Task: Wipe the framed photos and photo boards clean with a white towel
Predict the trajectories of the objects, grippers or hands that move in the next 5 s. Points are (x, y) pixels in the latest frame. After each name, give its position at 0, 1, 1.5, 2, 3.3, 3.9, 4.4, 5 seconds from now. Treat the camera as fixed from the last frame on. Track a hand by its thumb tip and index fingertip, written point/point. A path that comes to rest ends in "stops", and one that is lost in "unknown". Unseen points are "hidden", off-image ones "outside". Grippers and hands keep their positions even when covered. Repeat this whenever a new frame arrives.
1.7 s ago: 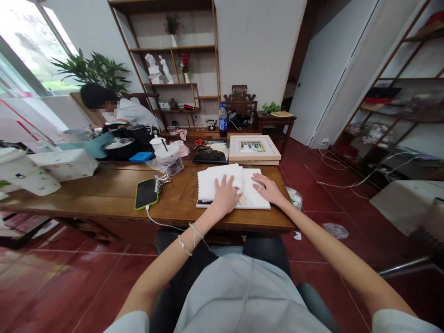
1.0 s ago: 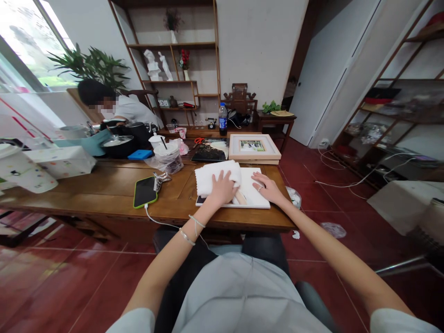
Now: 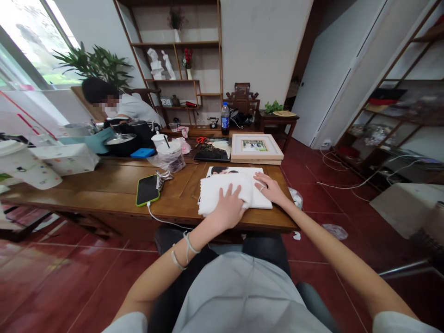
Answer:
white towel: (225, 192) (223, 196) (219, 177) (219, 177) (221, 176) (234, 205) (225, 179) (229, 199)
left hand: (244, 207)/(243, 202) (242, 210)/(240, 207) (239, 189)/(237, 184) (238, 188)/(236, 184) (241, 188)/(238, 185) (254, 226)/(252, 221) (248, 189)/(242, 186) (249, 212)/(246, 208)

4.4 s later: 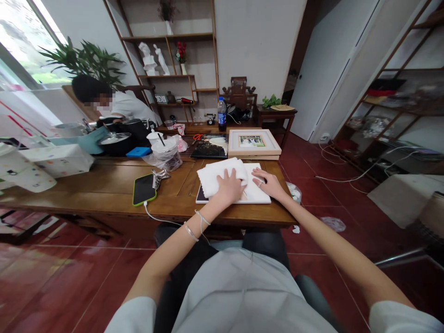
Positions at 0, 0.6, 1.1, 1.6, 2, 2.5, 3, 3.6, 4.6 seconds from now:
white towel: (222, 176) (226, 196) (223, 169) (231, 181) (235, 193) (228, 169) (237, 201) (217, 174) (212, 175)
left hand: (245, 186)/(239, 183) (247, 208)/(244, 205) (244, 179)/(239, 177) (252, 192)/(248, 188) (257, 205)/(253, 199) (248, 177)/(244, 173) (261, 211)/(256, 199) (239, 184)/(236, 181) (231, 186)/(229, 181)

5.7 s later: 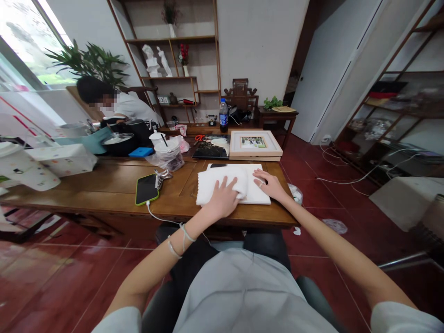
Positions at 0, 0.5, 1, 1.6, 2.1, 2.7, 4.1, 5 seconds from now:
white towel: (222, 184) (217, 168) (230, 191) (229, 167) (230, 180) (228, 178) (226, 175) (229, 190)
left hand: (239, 197)/(237, 194) (235, 177)/(232, 175) (248, 205)/(247, 200) (246, 178)/(243, 175) (248, 193)/(246, 189) (246, 190)/(244, 186) (244, 186)/(241, 182) (248, 202)/(246, 197)

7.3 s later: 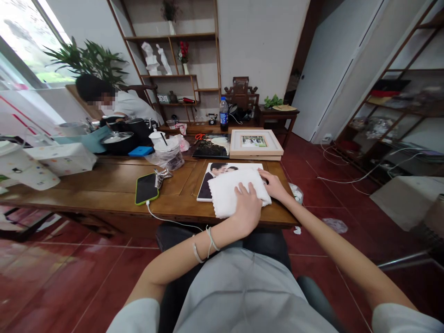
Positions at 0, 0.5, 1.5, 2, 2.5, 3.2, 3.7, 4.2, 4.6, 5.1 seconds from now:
white towel: (237, 191) (231, 169) (235, 192) (219, 167) (227, 192) (214, 167) (222, 196) (215, 168) (214, 180) (214, 175)
left hand: (257, 203)/(255, 196) (250, 179)/(246, 176) (256, 205)/(253, 198) (239, 175)/(235, 173) (245, 207)/(246, 203) (230, 178)/(230, 175) (239, 212)/(239, 210) (231, 178)/(230, 175) (230, 194)/(230, 193) (230, 186)/(231, 183)

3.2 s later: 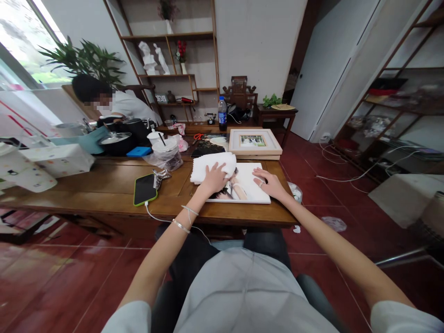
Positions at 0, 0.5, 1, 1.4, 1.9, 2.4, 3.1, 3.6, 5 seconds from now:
white towel: (213, 166) (221, 196) (214, 167) (213, 180) (213, 175) (212, 169) (214, 180) (220, 175) (231, 184)
left hand: (229, 177)/(229, 174) (238, 212)/(238, 210) (230, 178)/(229, 174) (229, 194)/(229, 192) (230, 185)/(230, 182) (227, 180)/(226, 178) (234, 190)/(232, 187) (241, 187)/(238, 184) (251, 196)/(248, 192)

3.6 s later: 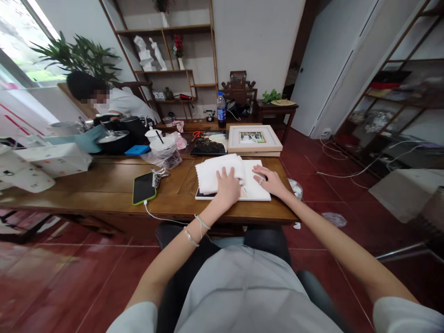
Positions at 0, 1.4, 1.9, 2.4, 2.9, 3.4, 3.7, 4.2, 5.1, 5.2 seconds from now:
white towel: (220, 173) (231, 181) (231, 181) (223, 172) (230, 182) (224, 170) (227, 180) (225, 175) (228, 191) (227, 190)
left hand: (241, 184)/(238, 181) (252, 193)/(249, 190) (252, 192)/(248, 188) (242, 184)/(240, 181) (248, 195)/(248, 190) (242, 181)/(240, 177) (246, 192)/(244, 190) (244, 187)/(242, 183) (246, 204)/(246, 201) (247, 203)/(247, 200)

